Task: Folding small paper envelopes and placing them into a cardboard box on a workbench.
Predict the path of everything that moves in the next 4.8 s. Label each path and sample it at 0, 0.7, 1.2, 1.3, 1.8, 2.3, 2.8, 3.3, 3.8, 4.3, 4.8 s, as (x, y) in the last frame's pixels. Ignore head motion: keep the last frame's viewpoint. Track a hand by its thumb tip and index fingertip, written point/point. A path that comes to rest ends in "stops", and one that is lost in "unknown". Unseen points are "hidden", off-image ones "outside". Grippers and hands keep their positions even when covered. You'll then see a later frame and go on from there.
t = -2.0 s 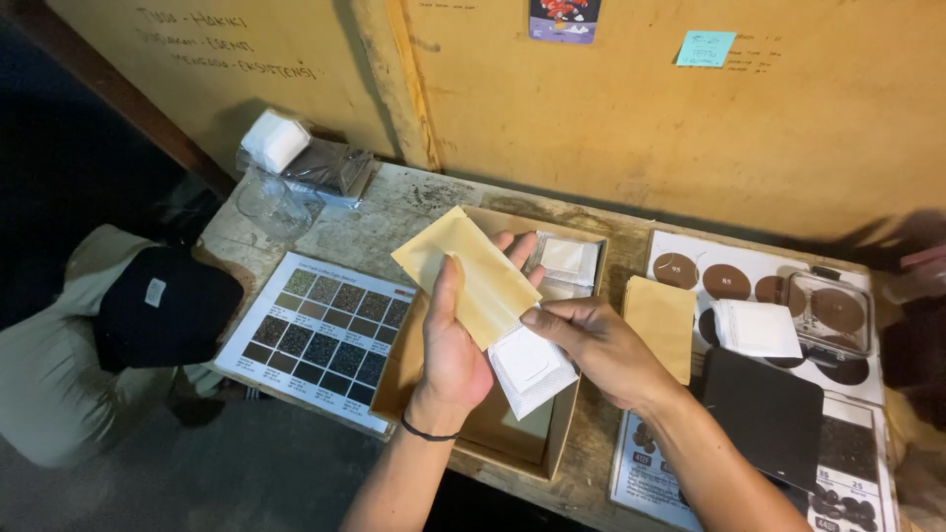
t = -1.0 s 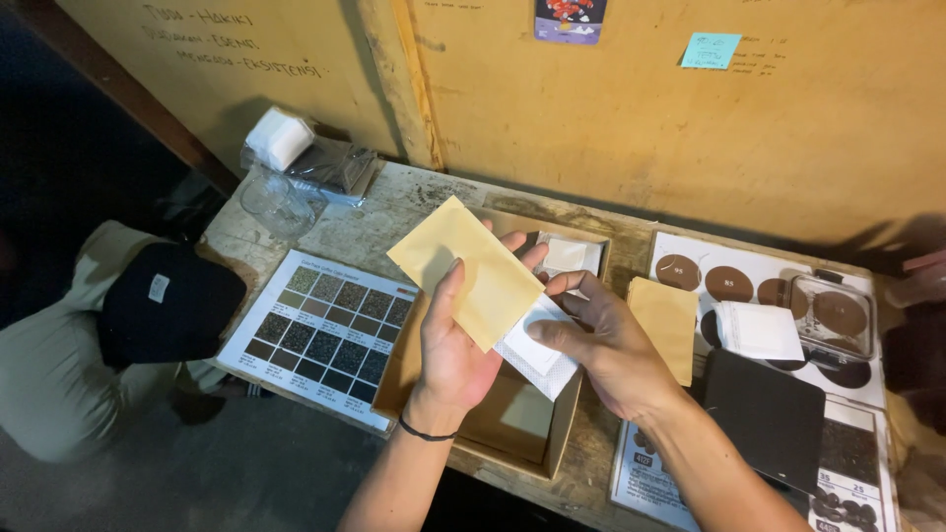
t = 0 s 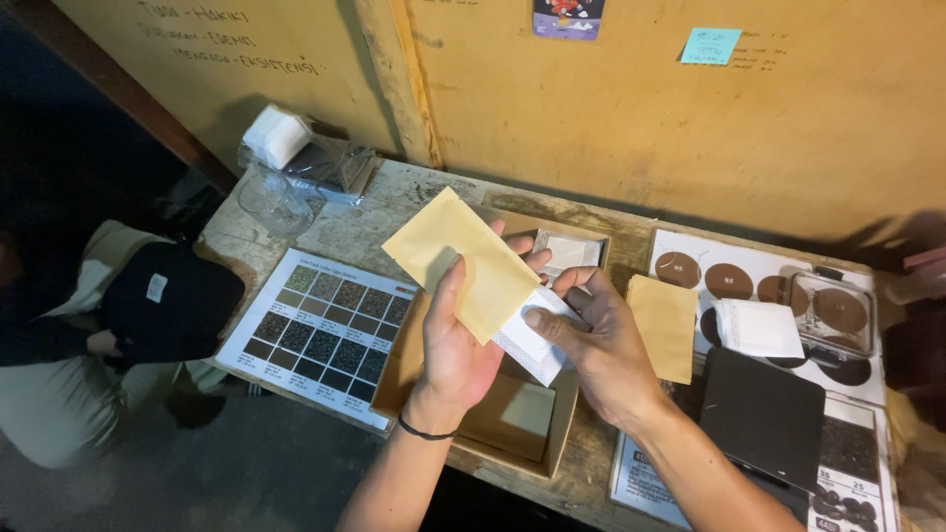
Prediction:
tan paper envelope: (461, 265) (465, 262) (465, 261) (466, 260) (468, 259) (495, 243) (463, 262) (466, 263) (507, 261) (492, 230) (487, 230)
white filter sachet: (531, 330) (525, 329) (530, 325) (529, 325) (534, 323) (576, 294) (523, 328) (527, 325) (581, 318) (548, 299) (543, 294)
left hand: (458, 260)/(496, 221) (466, 265)/(506, 228) (469, 262)/(522, 230) (470, 260)/(523, 230) (484, 267)/(532, 238) (521, 267)/(492, 240) (491, 276)/(523, 251) (471, 267)/(520, 240) (489, 289)/(501, 241) (482, 266)/(506, 258) (477, 273)/(498, 263)
right hand: (525, 316)/(552, 286) (524, 316)/(547, 292) (530, 305)/(555, 289) (529, 306)/(554, 291) (537, 300)/(559, 290) (547, 297)/(595, 274) (512, 328)/(527, 327) (532, 318)/(529, 332) (540, 299)/(560, 297) (547, 293)/(550, 304) (546, 295)/(549, 283)

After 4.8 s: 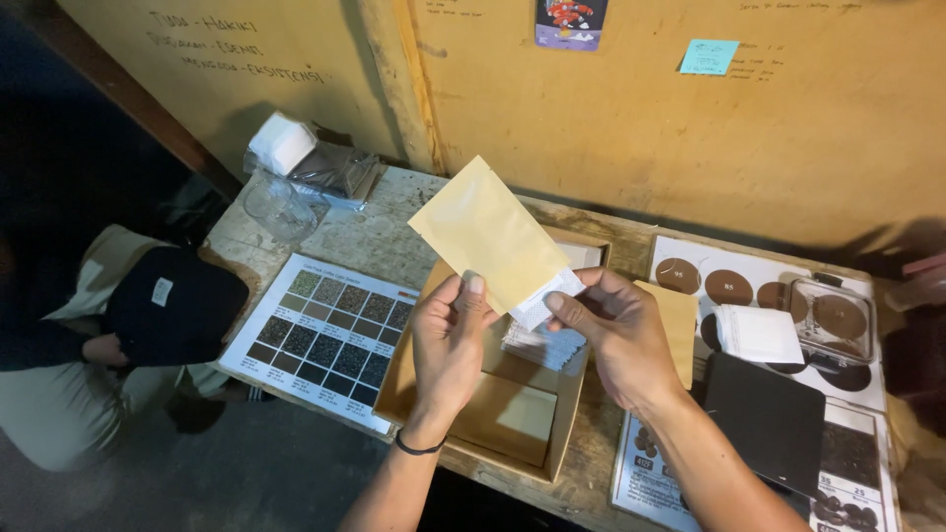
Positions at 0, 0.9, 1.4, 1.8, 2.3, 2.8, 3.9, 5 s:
tan paper envelope: (489, 235) (499, 246) (530, 306) (524, 327) (524, 326) (526, 335) (526, 335) (521, 280)
white filter sachet: (544, 299) (570, 281) (571, 266) (545, 283) (547, 289) (543, 292) hidden hidden
left hand: (479, 277)/(500, 267) (498, 288)/(504, 264) (502, 285)/(500, 260) (508, 287)/(513, 286) (514, 291)/(517, 288) (518, 294)/(523, 290) (524, 294)/(529, 292) (517, 303)/(496, 265)
right hand: (547, 299)/(550, 288) (543, 295)/(554, 283) (569, 292)/(573, 267) (565, 302)/(558, 291) (573, 308)/(560, 290) (565, 311)/(548, 299) (549, 347)/(540, 335) (520, 310)/(528, 297)

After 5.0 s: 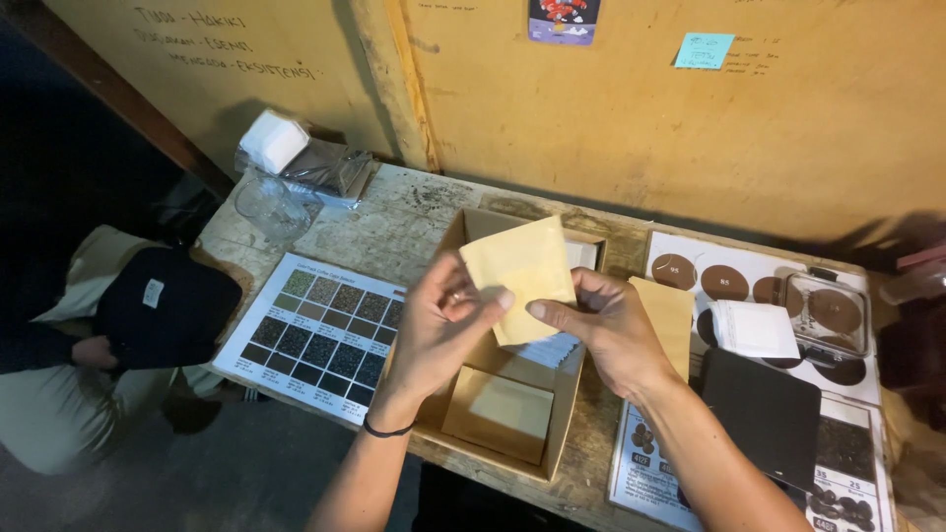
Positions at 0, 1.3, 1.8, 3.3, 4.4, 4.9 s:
tan paper envelope: (519, 279) (526, 284) (511, 269) (527, 318) (517, 293) (509, 283)
left hand: (514, 303)/(493, 264) (511, 300)/(508, 303) (518, 308)/(513, 294) (534, 308)/(525, 309) (531, 324)/(524, 307) (521, 321)/(516, 303)
right hand: (518, 310)/(525, 297) (542, 296)/(545, 312) (530, 303)/(532, 312) (538, 304)/(546, 316) (522, 311)/(523, 309) (527, 315)/(533, 310)

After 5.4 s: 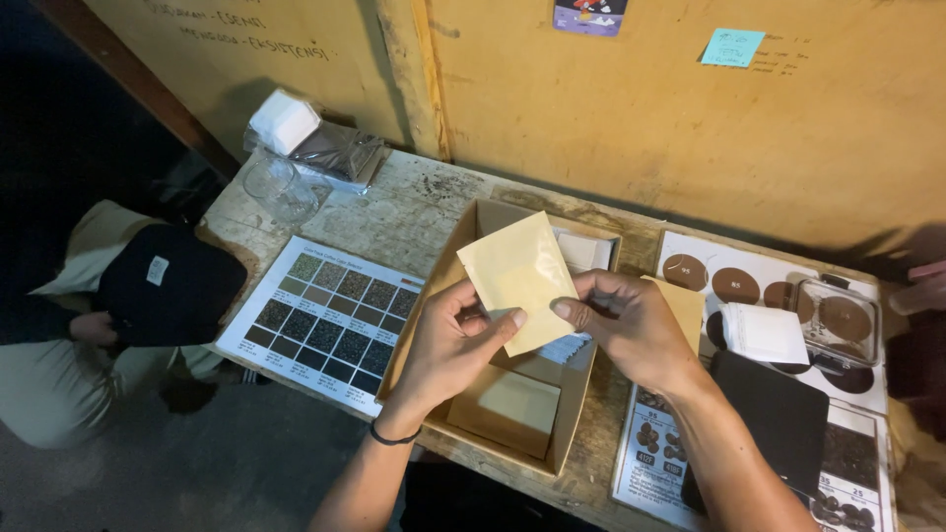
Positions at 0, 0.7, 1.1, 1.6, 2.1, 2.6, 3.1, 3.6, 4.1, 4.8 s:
tan paper envelope: (520, 282) (519, 286) (517, 303) (501, 351) (495, 389) (504, 395) (511, 399) stops
tan paper envelope: (683, 313) (683, 313) (683, 313) (683, 313) (683, 313) (683, 313) (683, 313) (683, 313) (669, 328) (673, 324)
left hand: (529, 314)/(521, 295) (511, 302)/(500, 289) (507, 306)/(499, 292) (476, 332)/(478, 316) (480, 364)/(489, 358) (480, 385)/(489, 367) (487, 397)/(488, 369) (521, 310)/(521, 302) (594, 299)/(600, 295) (597, 285)/(614, 283)
right hand: (552, 305)/(550, 303) (530, 322)/(537, 282) (530, 317)/(539, 304) (533, 350)/(528, 328) (530, 387)/(522, 377) (537, 384)/(536, 383) (530, 389)/(536, 391) (629, 299)/(617, 288) (667, 321)/(665, 282) (689, 302)/(688, 276)

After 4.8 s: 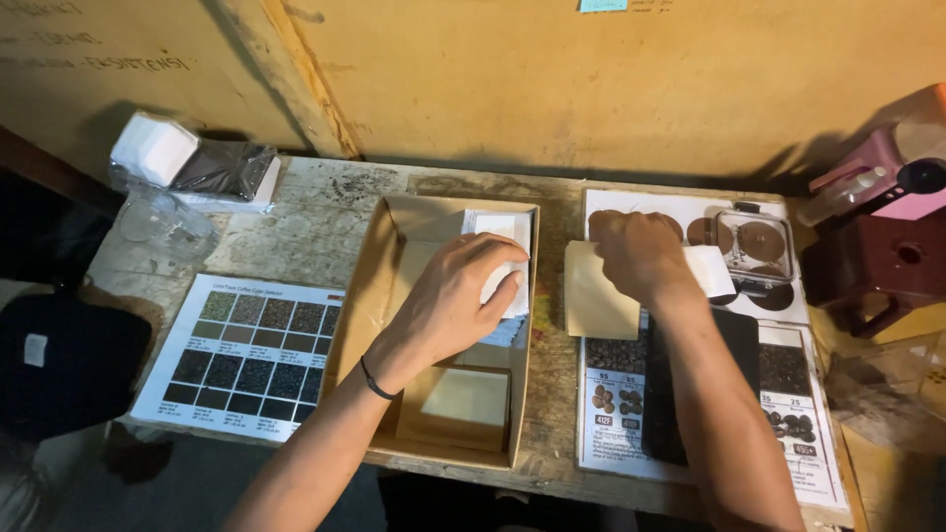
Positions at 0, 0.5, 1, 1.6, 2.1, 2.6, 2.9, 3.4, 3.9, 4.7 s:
tan paper envelope: (602, 290) (549, 289) (507, 236) (468, 230) (470, 245) (470, 244) (476, 242) (483, 242) (480, 228) (448, 232)
left hand: (511, 272)/(528, 267) (539, 291)/(527, 300) (448, 225)/(398, 192) (519, 285)/(492, 257) (506, 285)/(492, 264) (489, 269)/(481, 246) (487, 274)/(484, 237) (490, 277)/(487, 244) (504, 289)/(498, 257) (464, 219)/(497, 218)
right hand: (614, 264)/(609, 237) (559, 236)/(566, 185) (545, 237)/(539, 225) (543, 227)/(508, 234) (502, 258)/(492, 250) (503, 261)/(489, 256) (499, 278)/(492, 266) (506, 278)/(498, 272) (507, 279)/(512, 267) (487, 284)/(486, 292)

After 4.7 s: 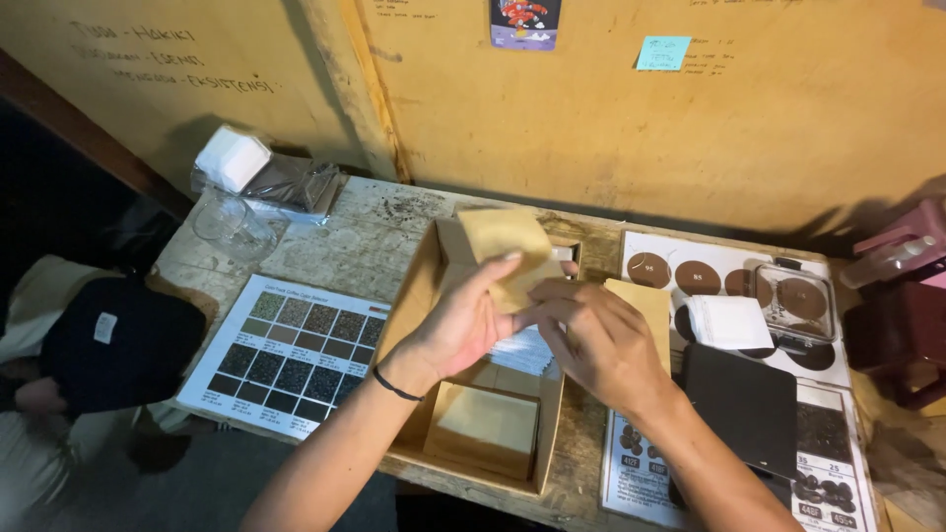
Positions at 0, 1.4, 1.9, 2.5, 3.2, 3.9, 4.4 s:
tan paper envelope: (510, 256) (475, 313) (485, 315) (479, 320) (474, 316) stops
left hand: (524, 245)/(551, 248) (468, 277)/(500, 269) (464, 274)/(495, 262) (440, 278)/(476, 282) (428, 277)/(434, 239) (429, 283)/(446, 237) (444, 283)/(498, 258)
right hand: (541, 307)/(542, 313) (532, 336)/(531, 351) (548, 327)/(550, 344) (510, 354)/(517, 338) (506, 380)/(504, 346) (497, 377)/(485, 324) (505, 383)/(491, 326)

